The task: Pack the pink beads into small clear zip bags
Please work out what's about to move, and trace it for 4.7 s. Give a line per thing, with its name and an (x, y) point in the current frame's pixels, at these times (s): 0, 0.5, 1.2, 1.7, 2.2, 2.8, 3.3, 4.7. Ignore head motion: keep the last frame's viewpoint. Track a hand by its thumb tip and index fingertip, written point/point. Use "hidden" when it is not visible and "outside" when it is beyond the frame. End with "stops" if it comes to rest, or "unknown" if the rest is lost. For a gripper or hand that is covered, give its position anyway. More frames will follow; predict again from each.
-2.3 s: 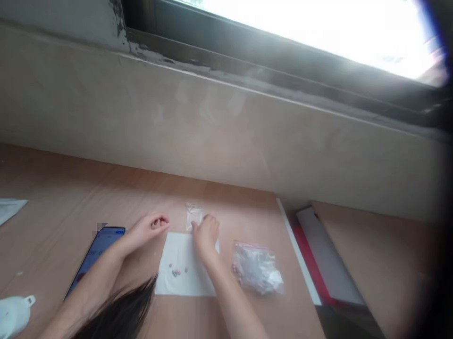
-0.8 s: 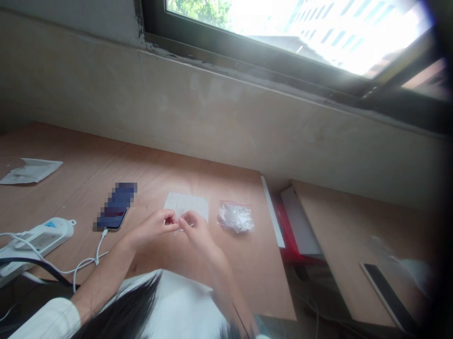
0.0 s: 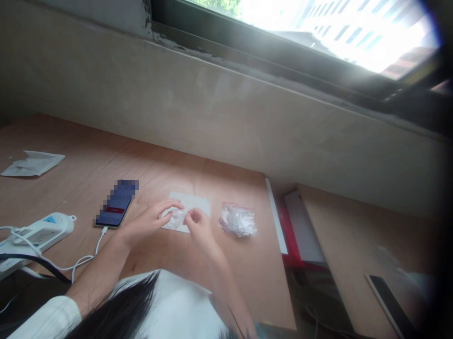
small clear zip bag: (177, 218) (167, 213) (168, 216) (167, 215) (162, 216) (160, 214) (164, 213) (167, 212)
pink beads: (179, 215) (179, 215) (176, 215) (170, 213) (164, 216) (160, 214) (164, 214) (165, 212)
left hand: (176, 215)/(185, 208) (170, 222)/(172, 206) (172, 223)/(172, 209) (170, 222)/(169, 208) (166, 222)/(165, 207) (165, 221)/(165, 205) (168, 220)/(168, 205) (169, 219)/(172, 202)
right hand: (188, 215)/(187, 220) (186, 215)/(187, 214) (180, 214)/(180, 210) (176, 211)/(175, 210) (177, 217)/(173, 216) (175, 212)/(173, 211) (173, 205)/(171, 207) (182, 212)/(181, 209)

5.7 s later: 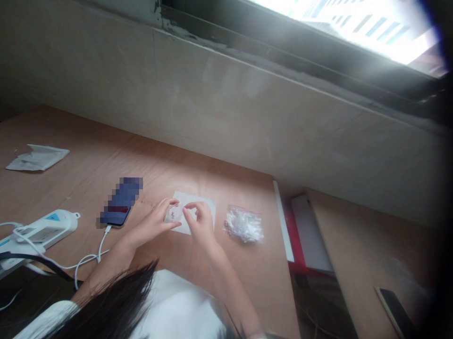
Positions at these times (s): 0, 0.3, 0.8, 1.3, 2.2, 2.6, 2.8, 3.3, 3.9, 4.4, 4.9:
small clear zip bag: (173, 215) (174, 214) (182, 213) (188, 219) (185, 223) (186, 222) (187, 222) (190, 225) (191, 221) (233, 225) hidden
pink beads: (173, 216) (173, 217) (175, 224) (180, 230) (183, 229) (184, 227) (185, 228) hidden hidden hidden hidden
left hand: (180, 220)/(181, 203) (180, 218)/(179, 202) (177, 214)/(180, 211) (179, 222)/(180, 224) (183, 216)/(184, 219) (181, 217)/(180, 220) (184, 218)/(183, 222) (189, 220)/(186, 224) (189, 215)/(185, 220) (178, 213)/(176, 214) (170, 218)/(171, 219)
right hand: (187, 209)/(185, 209) (177, 216)/(176, 215) (195, 208)/(193, 210) (202, 212)/(201, 209) (194, 218)/(194, 220) (195, 220)/(195, 221) (196, 221)/(196, 223) (194, 220)/(194, 222) (192, 221)/(192, 221) (241, 222)/(245, 214) (234, 229)/(230, 225)

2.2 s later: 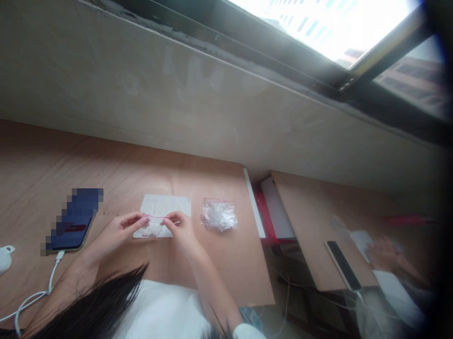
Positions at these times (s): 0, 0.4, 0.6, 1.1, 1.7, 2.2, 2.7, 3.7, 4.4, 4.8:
small clear zip bag: (154, 226) (156, 225) (157, 225) (162, 227) (162, 223) (208, 217) hidden hidden hidden hidden
left hand: (149, 220)/(152, 223) (148, 221)/(149, 224) (152, 221)/(152, 226) (159, 222)/(157, 227) (158, 217)/(156, 223) (147, 217)/(146, 218) (139, 224)/(141, 225) (137, 231)/(139, 234) stops
right hand: (165, 219)/(166, 221) (166, 221)/(167, 222) (167, 222)/(168, 223) (166, 220)/(166, 223) (162, 223)/(164, 223) (214, 213)/(218, 204) (209, 220)/(206, 217) (195, 222)/(193, 226) stops

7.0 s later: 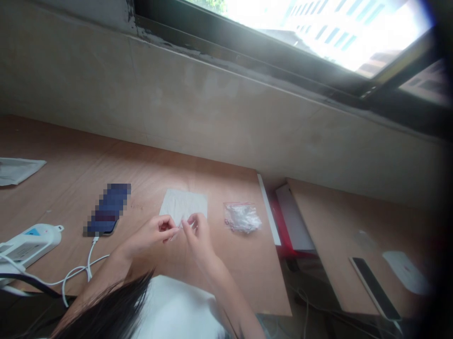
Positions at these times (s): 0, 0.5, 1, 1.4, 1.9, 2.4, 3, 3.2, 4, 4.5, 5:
small clear zip bag: (178, 231) (173, 232) (175, 222) (171, 216) (172, 215) (169, 214) (171, 213) (172, 213) (170, 216) (173, 225) (176, 238)
pink beads: hidden hidden (170, 218) (171, 215) (171, 215) (168, 210) (176, 208) (180, 210) stops
left hand: (179, 229)/(172, 236) (171, 220)/(167, 227) (166, 216)/(168, 218) (159, 215)/(158, 222) (162, 212)/(161, 220) (159, 212)/(157, 217) (165, 208)/(161, 210) (165, 207)/(162, 210) (161, 215)/(160, 217) (167, 210)/(168, 211) (174, 218)/(172, 226)
right hand: (186, 221)/(188, 224) (182, 225)/(182, 234) (183, 219)/(181, 220) (184, 212)/(187, 210) (186, 208)/(187, 211) (182, 215)/(184, 217) (182, 216)/(184, 218) (182, 216)/(184, 218) (183, 217)/(183, 213) (188, 216)/(185, 215) (188, 220)/(190, 224)

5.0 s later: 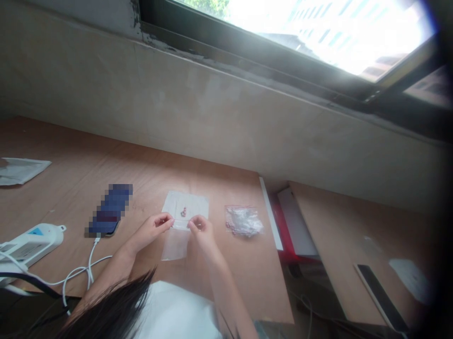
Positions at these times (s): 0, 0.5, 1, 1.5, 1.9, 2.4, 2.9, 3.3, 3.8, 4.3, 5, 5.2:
small clear zip bag: (177, 241) (183, 244) (186, 243) (181, 239) (200, 180) (196, 181) stops
small clear zip bag: hidden hidden hidden hidden hidden (234, 216) (190, 228) (182, 226) (180, 224) (172, 230) (166, 217) (167, 216)
left hand: (176, 221)/(173, 228) (182, 226)/(179, 234) (182, 220)/(178, 229) (177, 217)/(177, 224) (167, 216)/(169, 221) (166, 219)/(169, 221) (182, 219)/(183, 226) (182, 226)/(181, 232) (177, 221)/(176, 226) (166, 224)/(168, 230) (160, 220)/(159, 218) (159, 215)/(158, 216)
right hand: (189, 223)/(191, 227) (186, 224)/(188, 228) (190, 220)/(191, 227) (187, 224)/(187, 228) (203, 182)/(205, 182) (230, 221)/(229, 213) (197, 227)/(190, 228) (186, 225)/(183, 227) (186, 222)/(186, 226) (178, 223)/(177, 220) (178, 218)/(179, 222) (179, 219)/(180, 222)

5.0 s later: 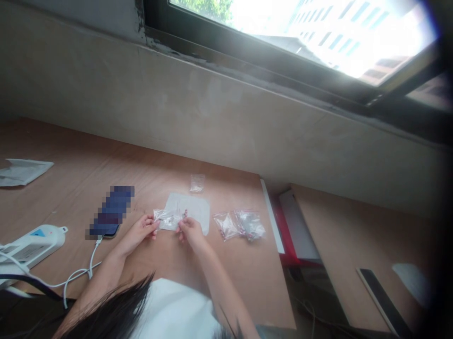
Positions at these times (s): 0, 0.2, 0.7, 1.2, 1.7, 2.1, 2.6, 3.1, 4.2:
small clear zip bag: (167, 219) (169, 218) (172, 219) (172, 221) (176, 217) (177, 216) (179, 231) (181, 240) (185, 227)
left hand: (162, 222)/(160, 220) (161, 218)/(160, 218) (165, 216)/(163, 215) (164, 221)/(160, 224) (171, 213)/(168, 216) (173, 213)/(169, 216) (170, 217)/(169, 226) (179, 219)/(176, 227) (180, 206)/(179, 213)
right hand: (179, 221)/(181, 224) (181, 221)/(181, 224) (183, 221)/(183, 219) (185, 221)/(186, 222) (186, 222)/(187, 223) (187, 222)/(187, 224) (197, 218)/(194, 216) (194, 218)/(193, 224) (191, 213)/(190, 218)

